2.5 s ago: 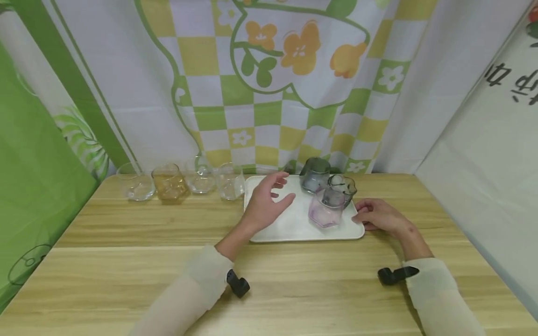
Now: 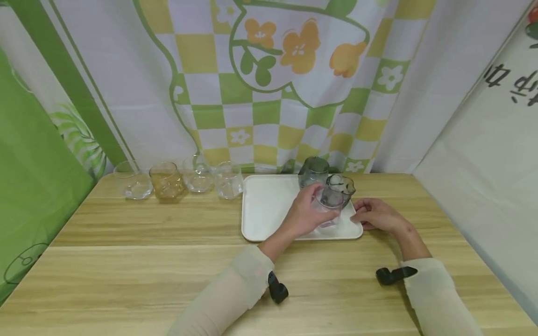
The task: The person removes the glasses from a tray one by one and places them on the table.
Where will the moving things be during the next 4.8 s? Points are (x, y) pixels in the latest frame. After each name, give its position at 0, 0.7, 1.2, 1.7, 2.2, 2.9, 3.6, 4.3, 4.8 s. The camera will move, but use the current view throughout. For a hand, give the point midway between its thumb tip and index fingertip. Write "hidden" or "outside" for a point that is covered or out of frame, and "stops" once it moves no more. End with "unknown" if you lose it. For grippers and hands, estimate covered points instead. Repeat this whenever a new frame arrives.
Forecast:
pink faceted glass: (325, 209) (321, 202) (302, 200) (273, 201) (235, 198) (181, 199) (155, 201) (150, 201) (148, 202)
left hand: (333, 198) (328, 196) (309, 193) (280, 194) (242, 191) (188, 190) (162, 192) (156, 190) (152, 190)

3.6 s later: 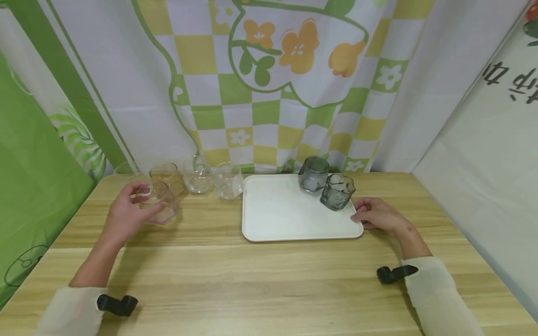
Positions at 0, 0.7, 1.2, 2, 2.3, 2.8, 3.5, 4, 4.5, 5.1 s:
left hand: (162, 193) (156, 191) (153, 192) (158, 181) (189, 188) (249, 202) (300, 193) (308, 180) (315, 173) (317, 170)

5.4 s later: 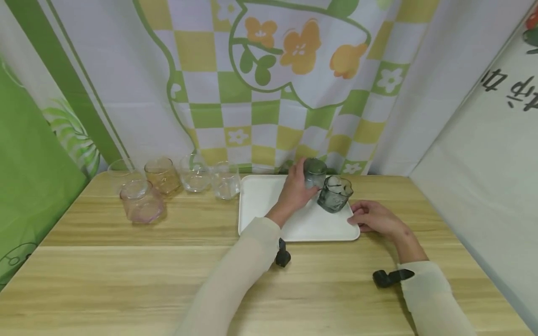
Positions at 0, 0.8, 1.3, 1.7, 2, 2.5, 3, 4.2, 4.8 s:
smoky gray faceted glass: (314, 175) (307, 180) (301, 183) (285, 190) (271, 192) (241, 198) (211, 198) (181, 197) (180, 199)
left hand: (314, 171) (311, 178) (304, 181) (288, 187) (274, 190) (244, 195) (214, 196) (183, 193) (183, 196)

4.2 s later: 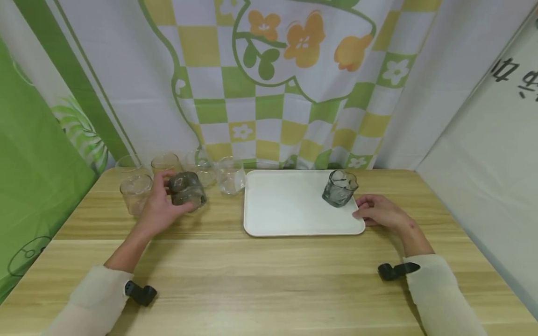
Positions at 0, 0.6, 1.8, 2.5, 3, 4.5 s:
left hand: (189, 188) (189, 191) (187, 190) (207, 187) (248, 190) (333, 193)

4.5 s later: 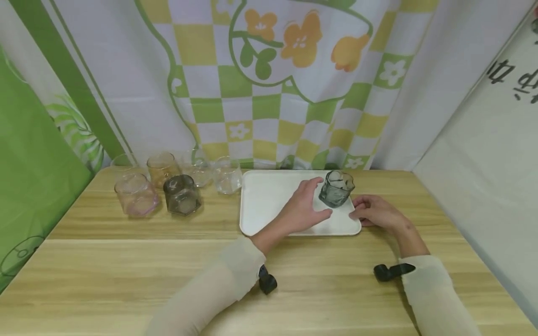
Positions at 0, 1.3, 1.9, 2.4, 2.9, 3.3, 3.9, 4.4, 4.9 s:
gray-green textured glass: (336, 189) (339, 187) (339, 187) (335, 188) (324, 187) (299, 185) (248, 190) (227, 196) (224, 197)
left hand: (329, 194) (342, 181) (342, 182) (337, 184) (328, 182) (304, 180) (255, 184) (236, 188) (231, 188)

